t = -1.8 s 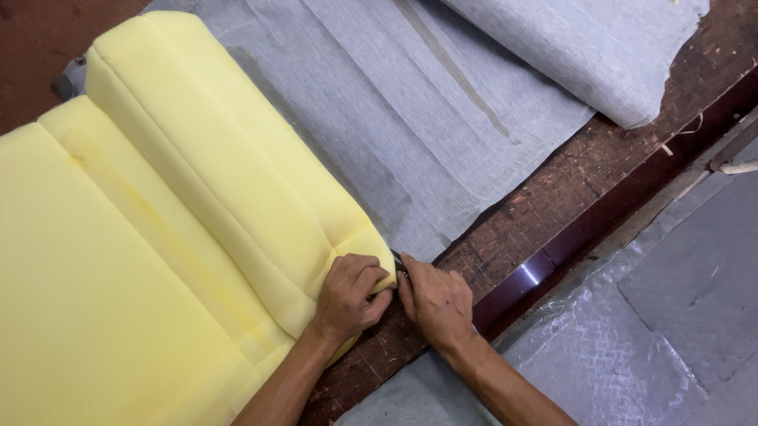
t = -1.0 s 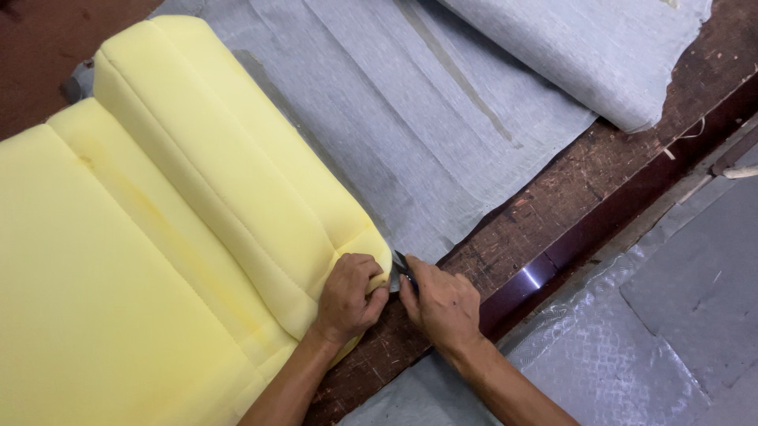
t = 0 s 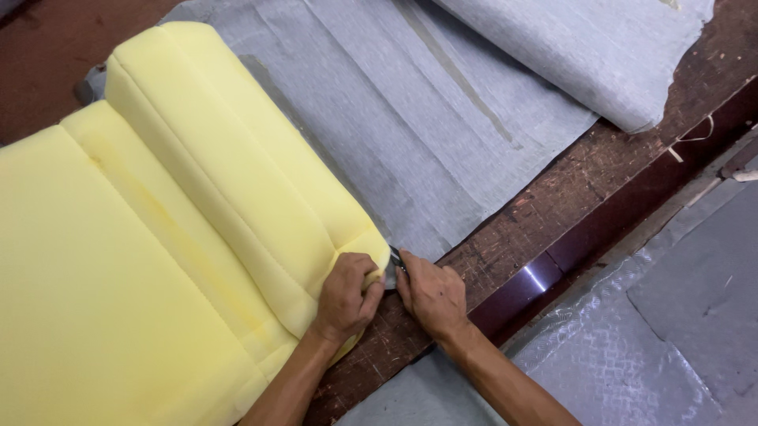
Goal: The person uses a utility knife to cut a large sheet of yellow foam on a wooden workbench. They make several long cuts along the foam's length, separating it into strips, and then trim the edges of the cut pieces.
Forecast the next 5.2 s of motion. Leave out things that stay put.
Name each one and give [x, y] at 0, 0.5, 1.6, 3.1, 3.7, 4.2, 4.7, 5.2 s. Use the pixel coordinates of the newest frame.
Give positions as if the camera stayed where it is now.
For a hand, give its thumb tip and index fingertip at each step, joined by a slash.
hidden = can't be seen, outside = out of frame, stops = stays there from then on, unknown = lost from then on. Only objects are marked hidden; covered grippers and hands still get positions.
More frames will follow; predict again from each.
small dark thread snips: [398, 259] [396, 258] [395, 252] [393, 252] [386, 260] [379, 248] stops
left hand: [381, 277]/[373, 267] [371, 268]/[363, 264] [363, 269]/[356, 264] [355, 264]/[367, 251] [361, 253]/[354, 257] [362, 255]/[355, 260] stops
right hand: [397, 270]/[402, 251] [397, 269]/[399, 253] [393, 263]/[398, 247] [392, 260]/[397, 244] [386, 272]/[389, 248] [378, 258]/[383, 240] stops

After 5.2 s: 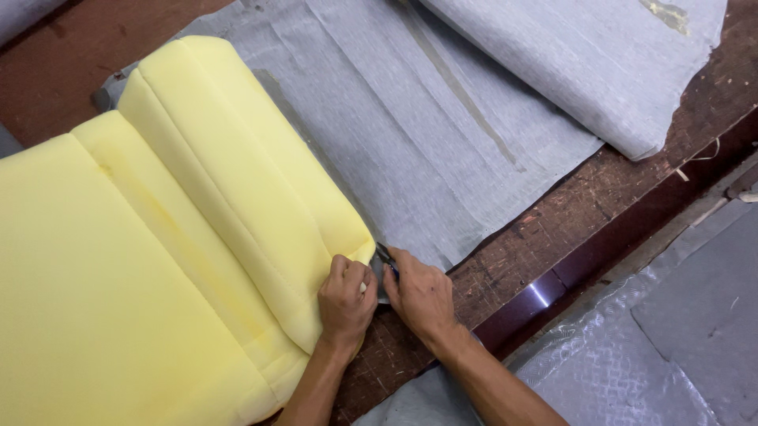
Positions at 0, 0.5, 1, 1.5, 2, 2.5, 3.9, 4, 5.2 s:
small dark thread snips: [387, 258] [384, 256] [385, 254] [385, 252] [381, 245] [378, 246] [381, 251] [378, 250] [369, 241]
left hand: [372, 270]/[365, 277] [368, 271]/[363, 276] [371, 273]/[364, 281] [368, 273]/[362, 284] [359, 271]/[354, 283] [359, 270]/[352, 286] [341, 252]/[337, 235] stops
right hand: [385, 267]/[392, 249] [384, 264]/[390, 249] [382, 262]/[389, 247] [382, 262]/[391, 241] [381, 255]/[387, 241] [375, 257]/[385, 236] [375, 259]/[385, 236] [372, 259]/[379, 236] [368, 252]/[376, 229]

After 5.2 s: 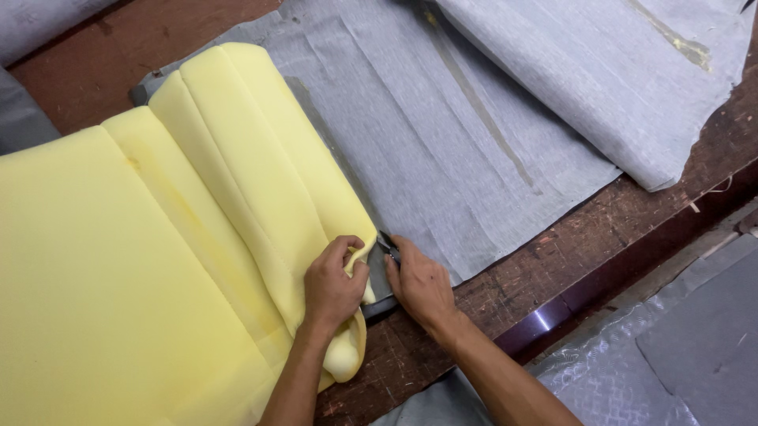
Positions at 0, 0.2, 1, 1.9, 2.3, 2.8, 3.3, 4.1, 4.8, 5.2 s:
yellow foam sheet: [200, 247] [201, 247] [202, 244] [204, 245] [206, 247] [211, 236] [207, 239] [210, 238] stops
small dark thread snips: [390, 247] [388, 243] [386, 238] [383, 234] [382, 234] [417, 239] [402, 251] [395, 246] [379, 232] [379, 229]
left hand: [360, 261]/[359, 244] [361, 262]/[361, 245] [356, 263]/[358, 246] [356, 264]/[359, 250] [358, 263]/[359, 245] [384, 254]/[359, 225] [360, 240]/[355, 222] [361, 226]/[358, 225] [365, 223]/[356, 226] [367, 233]/[358, 213]
right hand: [388, 258]/[397, 236] [385, 253]/[394, 234] [384, 250]/[395, 231] [382, 243]/[390, 230] [383, 243]/[390, 230] [409, 237]/[423, 222] [394, 258]/[406, 238] [389, 253]/[401, 234] [377, 241]/[383, 219] [379, 240]/[384, 223]

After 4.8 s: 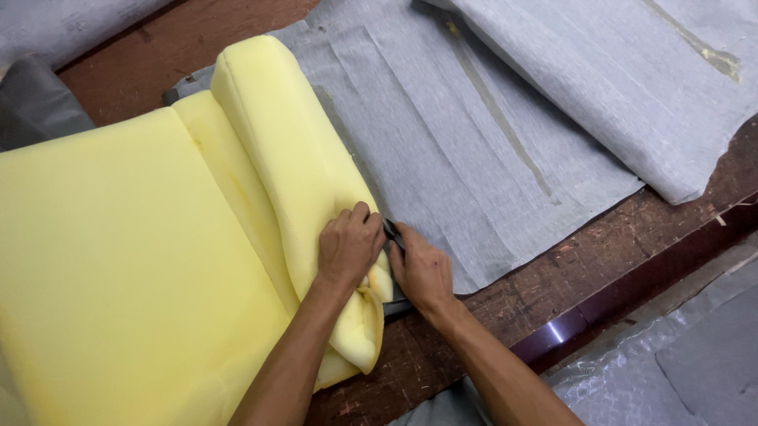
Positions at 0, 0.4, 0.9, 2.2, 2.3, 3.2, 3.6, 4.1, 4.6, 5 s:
small dark thread snips: [394, 235] [395, 233] [389, 235] [389, 230] [391, 228] [391, 224] [386, 223] [383, 220] [379, 216] [379, 213]
left hand: [380, 227]/[372, 229] [383, 236]/[374, 216] [376, 231]/[367, 224] [370, 235]/[366, 220] [370, 233]/[366, 220] [366, 235]/[364, 217] [361, 232]/[363, 217] [357, 232]/[360, 224] stops
right hand: [392, 244]/[398, 223] [394, 244]/[399, 227] [388, 246]/[392, 227] [389, 238]/[392, 223] [391, 237]/[394, 221] [389, 230]/[393, 217] [384, 232]/[389, 213] [380, 228]/[387, 210] [376, 223]/[382, 210] [376, 219]/[381, 206]

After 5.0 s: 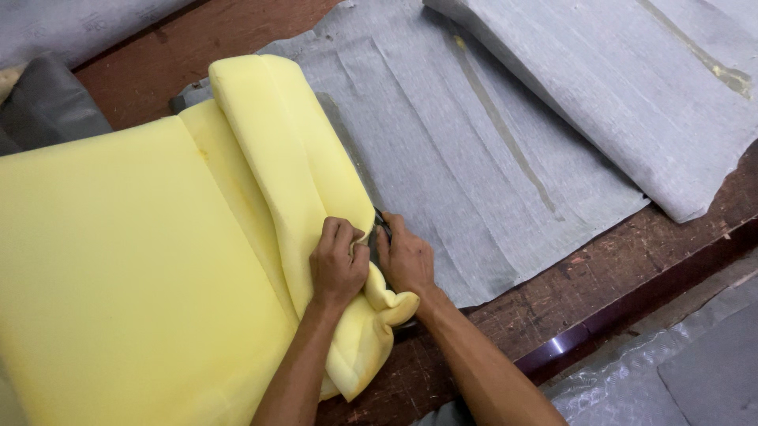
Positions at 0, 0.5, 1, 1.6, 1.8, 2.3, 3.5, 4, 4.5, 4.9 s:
yellow foam sheet: [232, 248] [232, 251] [231, 251] [220, 255] [220, 259] [222, 254] [223, 261] [208, 264] [209, 254] [209, 254]
small dark thread snips: [383, 224] [388, 229] [384, 225] [375, 209] [376, 210] [384, 222] [371, 208] stops
left hand: [355, 244]/[358, 236] [346, 240]/[350, 236] [346, 241]/[349, 236] [356, 246]/[357, 242] [351, 248]/[355, 243] [375, 237]/[368, 223] [364, 248]/[360, 217] [367, 236]/[347, 220] [342, 223]/[342, 215] [344, 224]/[340, 211]
right hand: [379, 230]/[385, 217] [383, 235]/[391, 220] [380, 233]/[389, 218] [371, 218]/[378, 201] [369, 217]/[379, 199] [387, 251]/[396, 215] [373, 230]/[380, 201] [378, 238]/[382, 209] stops

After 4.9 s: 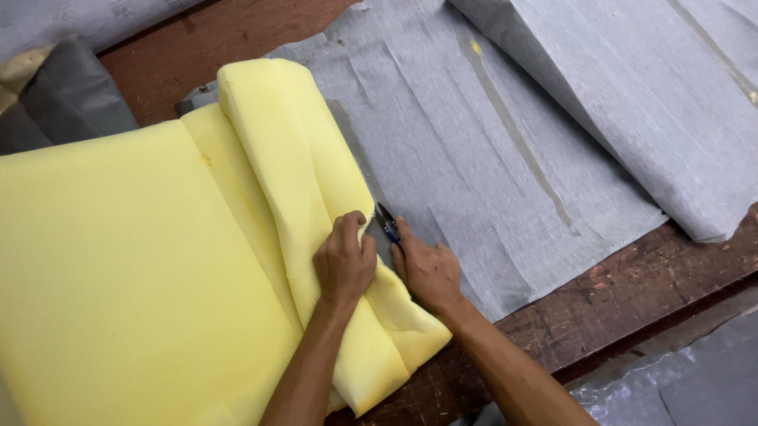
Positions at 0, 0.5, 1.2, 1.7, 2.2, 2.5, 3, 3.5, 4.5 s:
yellow foam sheet: [227, 257] [224, 256] [218, 258] [205, 263] [200, 264] [203, 246] [199, 259] stops
small dark thread snips: [388, 225] [374, 211] [347, 149] [315, 99] [319, 111] [318, 103] [317, 112] [314, 108] [313, 105]
left hand: [362, 234]/[359, 221] [363, 235]/[361, 224] [357, 249]/[354, 243] [357, 278]/[351, 274] [379, 268]/[359, 246] [322, 108]/[313, 98] [302, 141]/[297, 123] [293, 140]/[293, 124] [276, 147]/[277, 128]
right hand: [395, 248]/[399, 219] [377, 230]/[385, 205] [353, 176]/[359, 146] [318, 131]/[327, 99] [321, 137]/[326, 103] [326, 136]/[324, 106] [321, 127]/[325, 94] [315, 125]/[320, 93] [319, 121]/[320, 98]

